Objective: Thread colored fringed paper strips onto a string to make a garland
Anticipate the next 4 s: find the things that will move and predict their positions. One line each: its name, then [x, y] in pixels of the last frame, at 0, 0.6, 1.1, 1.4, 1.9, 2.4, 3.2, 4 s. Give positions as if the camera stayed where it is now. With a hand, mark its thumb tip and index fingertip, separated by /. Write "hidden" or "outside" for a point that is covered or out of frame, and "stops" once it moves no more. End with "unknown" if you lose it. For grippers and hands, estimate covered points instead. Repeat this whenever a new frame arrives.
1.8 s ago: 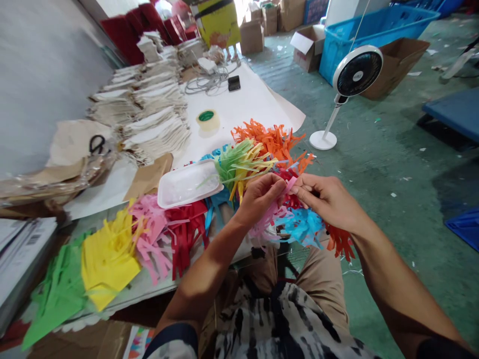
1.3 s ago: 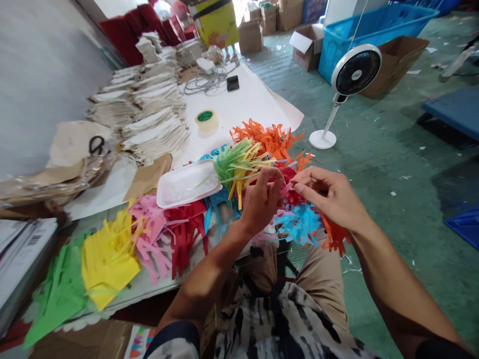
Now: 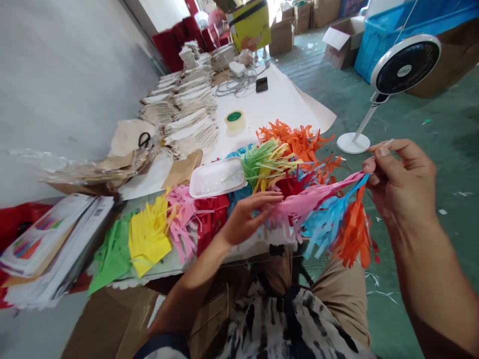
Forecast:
multicolored paper tassel garland on string: [333, 214] [332, 216] [337, 217] [341, 220] [338, 218] [335, 220] [334, 221] [335, 225]
yellow paper tassel: [272, 170] [272, 165] [258, 160] [271, 190] [290, 218] [289, 221] [286, 216] [286, 227]
left hand: [275, 210]/[285, 199] [262, 181]/[264, 176] [227, 142]/[226, 137] [282, 160]/[286, 158] [328, 179]/[314, 175] [322, 177]/[312, 176] [313, 170]/[304, 173] [320, 182]/[312, 189]
right hand: [368, 150]/[376, 153] [355, 153]/[361, 154] [358, 155]/[360, 157] [346, 159]/[344, 164] [326, 170]/[319, 171] [322, 172]/[318, 175] [319, 175]/[320, 182] [322, 188]/[323, 194]

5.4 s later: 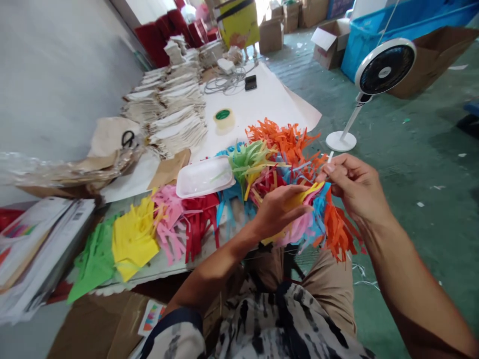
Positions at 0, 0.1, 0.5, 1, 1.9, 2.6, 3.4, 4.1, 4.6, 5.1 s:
multicolored paper tassel garland on string: [320, 217] [318, 213] [314, 212] [314, 213] [312, 216] [309, 216] [307, 218] [310, 220] [329, 220] [341, 227]
yellow paper tassel: [298, 201] [289, 210] [286, 210] [287, 210] [283, 217] [280, 219] [279, 219] [279, 223] [291, 216] [282, 216]
green paper tassel: [249, 160] [249, 160] [249, 160] [228, 154] [300, 174] [297, 172] [299, 172] [310, 177] [319, 181] [330, 164]
left hand: [307, 204]/[306, 193] [281, 198]/[285, 189] [239, 190]/[244, 191] [197, 150]/[197, 145] [298, 177]/[298, 176] [299, 175]/[293, 175] [295, 168]/[290, 177] [298, 165]/[300, 166] [337, 201]/[314, 201] [353, 196]/[340, 197]
right hand: [322, 165]/[324, 171] [324, 164]/[327, 171] [320, 163]/[324, 172] [321, 164]/[323, 173] [304, 173]/[303, 173] [300, 172]/[301, 179] [297, 174]/[305, 187] [300, 177]/[300, 180] [343, 168]/[341, 173] [397, 155]/[374, 156]

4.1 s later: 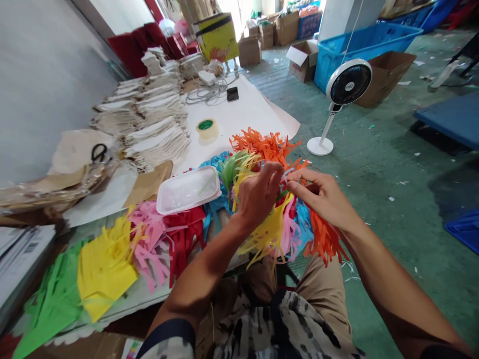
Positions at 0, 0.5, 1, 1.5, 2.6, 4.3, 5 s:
multicolored paper tassel garland on string: [298, 227] [314, 227] [325, 235] [301, 267] [307, 223] [315, 210] [318, 215]
yellow paper tassel: [268, 233] [279, 226] [269, 229] [245, 255] hidden [309, 233] [310, 237]
green paper tassel: [294, 184] [303, 188] [311, 174] [301, 182] [332, 183] [313, 207] [310, 210]
left hand: [283, 174]/[284, 174] [320, 208]/[300, 209] [333, 205]/[322, 205] [337, 241]/[321, 214] [333, 208]/[334, 193] [264, 170]/[272, 160] [282, 169]/[286, 173]
right hand: [285, 185]/[286, 188] [322, 177]/[321, 180] [363, 169]/[346, 166] [335, 197]/[329, 183] [373, 179]/[367, 189] [389, 150]/[389, 158] [379, 155]/[380, 166]

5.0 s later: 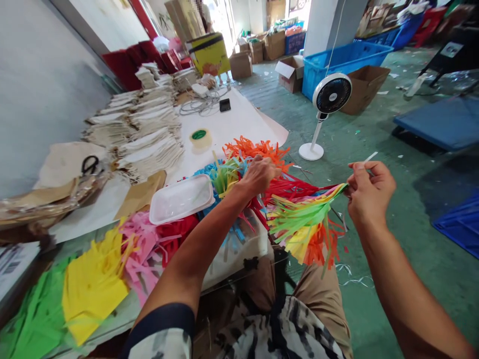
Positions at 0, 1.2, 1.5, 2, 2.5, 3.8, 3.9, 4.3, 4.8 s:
multicolored paper tassel garland on string: [307, 217] [305, 229] [307, 231] [306, 233] [306, 234] stops
yellow paper tassel: [301, 239] [300, 249] stops
green paper tassel: [301, 213] [292, 222] [292, 227] [292, 229] stops
orange paper tassel: [266, 160] [293, 190] [300, 193] [299, 196] [298, 198] [294, 195] [294, 196] [295, 194] [296, 199]
left hand: [273, 175]/[277, 179] [307, 165]/[303, 164] [312, 174]/[307, 174] [315, 175]/[308, 175] [311, 174]/[308, 174] [302, 166]/[298, 172] [303, 166]/[298, 176] [299, 160]/[295, 177] [310, 169]/[301, 175]
right hand: [355, 160]/[358, 169] [329, 164]/[321, 169] [319, 165]/[313, 165] [315, 169]/[310, 171] [314, 170]/[309, 173] [310, 174]/[307, 185] [311, 174]/[307, 185] stops

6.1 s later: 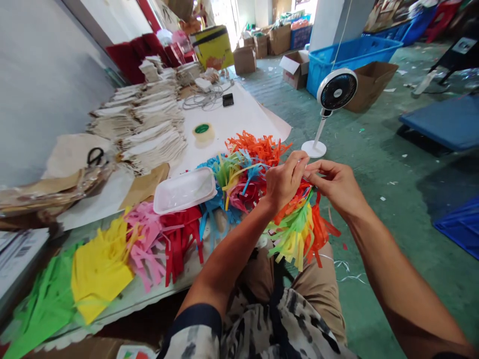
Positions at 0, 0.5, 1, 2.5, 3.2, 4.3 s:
yellow paper tassel: [302, 239] [300, 234] [296, 225] [295, 237] stops
green paper tassel: [290, 227] [288, 224] [280, 221] stops
orange paper tassel: [293, 201] [294, 197] [298, 184] [284, 197] [286, 198] [282, 195]
blue paper tassel: hidden [250, 171] [250, 171] [251, 160] [292, 173] [288, 167]
left hand: [307, 163]/[308, 160] [306, 178]/[308, 180] [310, 189]/[306, 187] [245, 153]/[247, 149] [295, 173]/[300, 172] [292, 161]/[286, 165]
right hand: [301, 174]/[304, 174] [320, 158]/[324, 162] [313, 162]/[319, 165] [308, 165]/[312, 168] [300, 165]/[300, 166] [301, 165]/[303, 173]

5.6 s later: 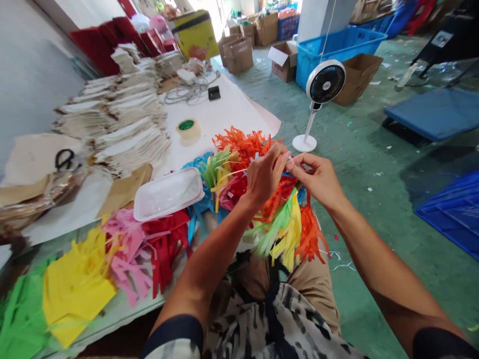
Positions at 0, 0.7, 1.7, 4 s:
multicolored paper tassel garland on string: [290, 221] [287, 211] [285, 211] [279, 219]
blue paper tassel: [287, 172] [280, 175] [272, 176] [277, 176]
dark red paper tassel: [235, 187] hidden [238, 189] [258, 170]
left hand: [287, 155]/[287, 157] [256, 175]/[262, 172] [239, 199]/[243, 200] [278, 158]/[278, 164]
right hand: [286, 164]/[287, 168] [312, 151]/[309, 156] [307, 151]/[304, 159] [285, 159]/[286, 162]

